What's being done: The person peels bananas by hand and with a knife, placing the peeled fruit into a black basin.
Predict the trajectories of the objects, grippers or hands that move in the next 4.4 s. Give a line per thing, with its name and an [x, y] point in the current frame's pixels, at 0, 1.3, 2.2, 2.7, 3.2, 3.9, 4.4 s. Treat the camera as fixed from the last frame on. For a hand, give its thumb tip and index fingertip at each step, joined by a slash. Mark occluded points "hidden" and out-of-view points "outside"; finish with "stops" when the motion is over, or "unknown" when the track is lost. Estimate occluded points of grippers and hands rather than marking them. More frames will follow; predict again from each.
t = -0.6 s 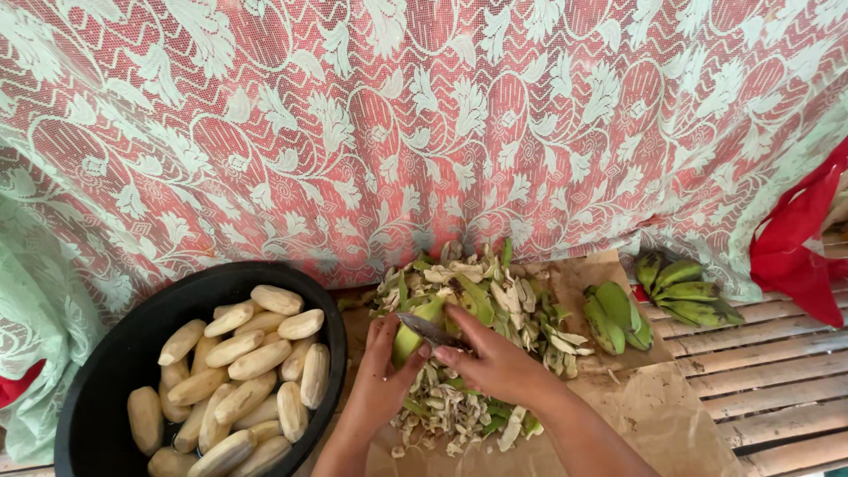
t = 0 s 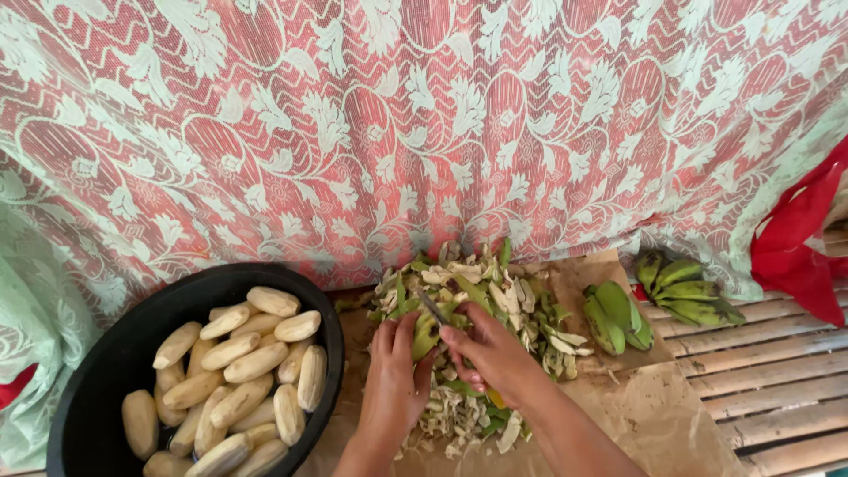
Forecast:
green banana: [429, 331] [420, 304] [431, 307] [409, 320] [414, 317] [428, 327] [432, 333]
knife with yellow handle: [458, 344] [472, 324] [486, 349] [479, 337] [454, 368] [462, 382] [478, 385]
left hand: [429, 350]/[411, 310] [405, 297]/[419, 298] [414, 306]/[429, 300] [392, 310]/[415, 297] [399, 312]/[415, 300] [416, 327]/[424, 311] [423, 334]/[424, 310]
right hand: [444, 331]/[446, 316] [458, 325]/[474, 300] [479, 334]/[470, 317] [466, 319]/[464, 286] [443, 363]/[441, 319] [451, 377]/[447, 327] [470, 358]/[453, 335]

